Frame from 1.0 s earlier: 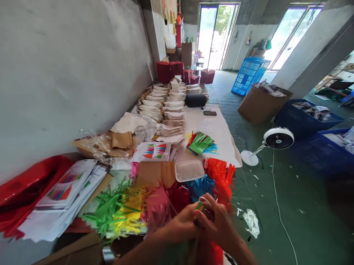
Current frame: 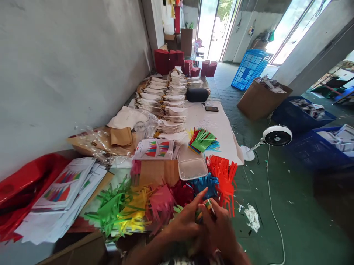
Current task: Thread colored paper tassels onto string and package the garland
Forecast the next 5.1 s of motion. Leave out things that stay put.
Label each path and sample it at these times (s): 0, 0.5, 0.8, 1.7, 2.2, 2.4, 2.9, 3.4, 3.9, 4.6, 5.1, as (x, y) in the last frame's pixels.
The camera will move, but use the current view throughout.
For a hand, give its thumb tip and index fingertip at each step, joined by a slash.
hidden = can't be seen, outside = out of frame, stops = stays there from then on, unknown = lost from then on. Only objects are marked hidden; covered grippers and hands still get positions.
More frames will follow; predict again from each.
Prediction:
multicolored paper tassel garland: (202, 216) (183, 219) (171, 235) outside outside outside outside (115, 234) (132, 231) (87, 228) outside
left hand: (208, 234)/(207, 189) (189, 232)/(190, 188) (159, 256)/(168, 212) (174, 258)/(179, 257) outside/(186, 233) outside/(181, 247) outside unknown
right hand: (201, 205)/(203, 215) (186, 192)/(191, 200) (176, 197)/(183, 202) (165, 231)/(173, 227) (166, 227)/(169, 223) (163, 230)/(166, 228) (160, 244)/(165, 241) (157, 214)/(163, 219) (135, 196)/(143, 196) (130, 219)/(141, 221) (137, 233)/(146, 231)

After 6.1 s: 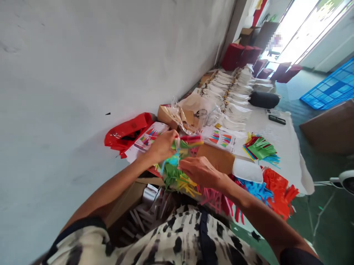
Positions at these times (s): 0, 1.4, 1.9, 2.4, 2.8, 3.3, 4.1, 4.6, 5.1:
multicolored paper tassel garland: (178, 153) (251, 186) hidden hidden hidden (285, 230) stops
printed white garland package: (150, 136) (150, 136) (150, 136) (154, 136) (153, 137) (170, 150) (233, 174) (246, 178) (251, 206)
left hand: (177, 150)/(179, 143) (247, 192)/(251, 181) (220, 177)/(220, 172) (160, 149)/(161, 149) (157, 145)/(156, 147) (172, 158)/(173, 162) (227, 163)/(225, 157) (246, 167)/(239, 163) (259, 174)/(252, 167)
right hand: (185, 161)/(187, 166) (251, 188)/(244, 184) unknown

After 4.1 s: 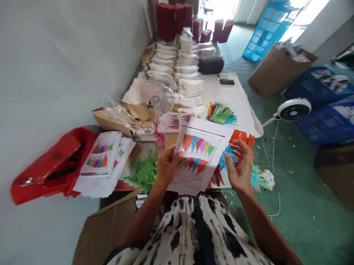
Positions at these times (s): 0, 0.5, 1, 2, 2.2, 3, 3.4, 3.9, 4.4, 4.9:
printed white garland package: (198, 156) (212, 156) (226, 180) (223, 177) (224, 174) (230, 180) (229, 185) (235, 228) (231, 227) (217, 207)
left hand: (183, 152)/(181, 146) (200, 149)/(194, 146) (212, 149)/(207, 144) (213, 147)/(209, 137) (214, 143)/(211, 140) (219, 164)/(219, 158) (220, 171)/(221, 166) (229, 199)/(230, 191) (228, 196)/(227, 190) (215, 174)/(215, 173)
right hand: (222, 156)/(233, 142) (235, 148)/(232, 139) (240, 150)/(235, 143) (237, 148)/(234, 139) unknown

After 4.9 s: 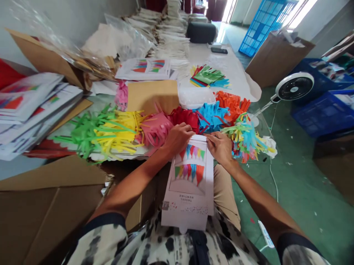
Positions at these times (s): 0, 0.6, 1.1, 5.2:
printed white garland package: (189, 181) (190, 182) (191, 184) (191, 161)
left hand: (192, 136)/(193, 137) (190, 144)/(193, 139) (200, 155)/(197, 139) unknown
right hand: (208, 139)/(204, 135) (205, 146)/(202, 139) (201, 151)/(199, 140) (230, 165)/(228, 154)

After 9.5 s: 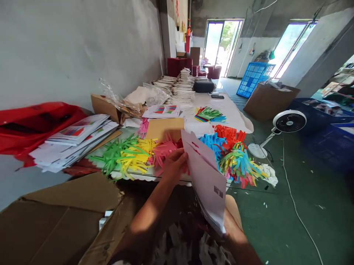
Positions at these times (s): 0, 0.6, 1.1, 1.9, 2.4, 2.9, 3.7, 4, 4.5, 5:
printed white garland package: (206, 179) (213, 168) (212, 179) (205, 184) (204, 185) (205, 185) (205, 184) (208, 181) (209, 184) (211, 194)
left hand: (187, 153)/(187, 151) (197, 160)/(199, 158) (206, 173)/(205, 158) (192, 163)/(196, 170) (186, 162)/(188, 171) (186, 164)/(190, 168) (184, 172)/(178, 172) (191, 172)/(181, 170) (189, 173)/(179, 181) (189, 179)/(179, 184)
right hand: (208, 199)/(204, 194) (222, 173)/(224, 156) (222, 168)/(221, 168) (217, 169)/(226, 152) (230, 178)/(220, 163) (225, 174)/(218, 165) (228, 182)/(232, 174) (231, 184)/(234, 173) (230, 179)/(229, 175) (230, 181)/(234, 188)

